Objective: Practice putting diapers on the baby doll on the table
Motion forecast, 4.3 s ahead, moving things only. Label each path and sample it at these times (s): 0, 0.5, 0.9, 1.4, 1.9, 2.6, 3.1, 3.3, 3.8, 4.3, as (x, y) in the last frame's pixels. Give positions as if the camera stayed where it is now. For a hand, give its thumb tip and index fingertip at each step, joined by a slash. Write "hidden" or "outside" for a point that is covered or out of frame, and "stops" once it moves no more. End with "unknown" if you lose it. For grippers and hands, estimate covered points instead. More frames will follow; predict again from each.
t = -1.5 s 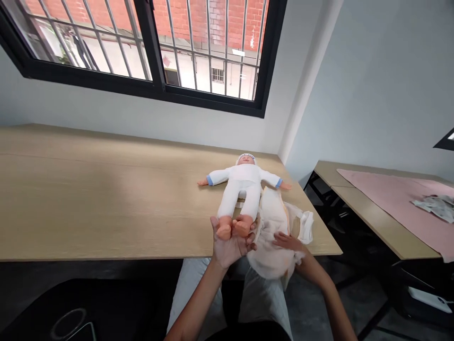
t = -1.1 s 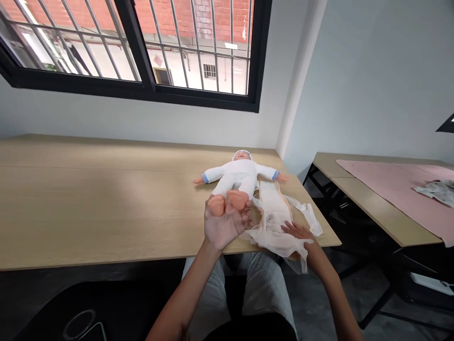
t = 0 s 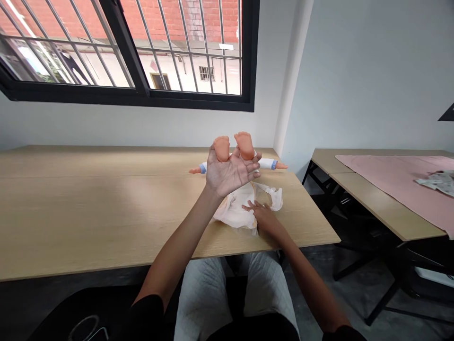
baby doll in white onesie: (236, 163) (237, 156) (236, 157) (234, 162) (237, 178) (234, 179) (237, 178) stops
left hand: (223, 139)/(249, 142) (217, 117)/(247, 122) (214, 119)/(244, 124) (219, 135)/(245, 137) (230, 215)/(247, 215) (229, 221)/(239, 222) (232, 220)/(243, 224) (230, 222)/(241, 225) (230, 223)/(244, 226) (230, 223)/(247, 222)
right hand: (252, 215)/(243, 207) (249, 225)/(241, 214) (250, 217)/(247, 206) (250, 220)/(247, 206) (249, 222)/(246, 212) unknown

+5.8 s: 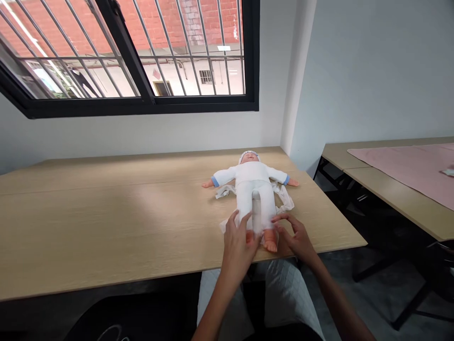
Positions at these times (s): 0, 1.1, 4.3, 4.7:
white diaper: (256, 208) (262, 208) (254, 185) (254, 185)
left hand: (259, 232)/(253, 215) (238, 228)/(243, 203) unknown
right hand: (276, 224)/(273, 222) (283, 215)/(274, 209) (272, 172)/(273, 180) (279, 170)/(277, 173)

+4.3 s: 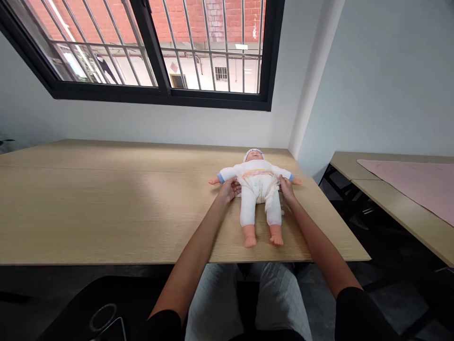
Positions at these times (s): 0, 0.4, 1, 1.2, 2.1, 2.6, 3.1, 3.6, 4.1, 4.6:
right hand: (279, 174)/(278, 182) (285, 172)/(283, 175) (286, 172)/(284, 173) (277, 173)/(274, 171) (273, 175)/(269, 173) (260, 179)/(255, 172) (264, 177)/(258, 172) (265, 176)/(259, 172) (264, 176)/(258, 172) (261, 179)/(263, 165)

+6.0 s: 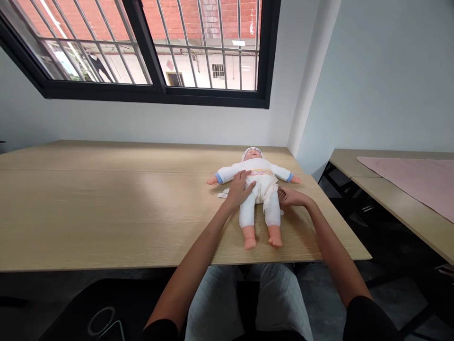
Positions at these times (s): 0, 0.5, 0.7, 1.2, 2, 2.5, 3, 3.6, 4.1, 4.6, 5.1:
white diaper: (260, 186) (261, 186) (261, 185) (255, 187) stops
left hand: (254, 182)/(252, 172) (254, 182)/(252, 173) (254, 182)/(252, 173) (276, 186)/(273, 178) (271, 180)/(269, 182) (272, 188)/(271, 184) (269, 181)/(270, 181) (263, 173)/(260, 177) (270, 180)/(264, 179) (271, 174)/(263, 178) (271, 174)/(263, 178)
right hand: (278, 205)/(271, 194) (275, 197)/(272, 197) (280, 191)/(277, 191) (279, 184)/(278, 182) (273, 194)/(272, 186) (275, 186)/(278, 184) unknown

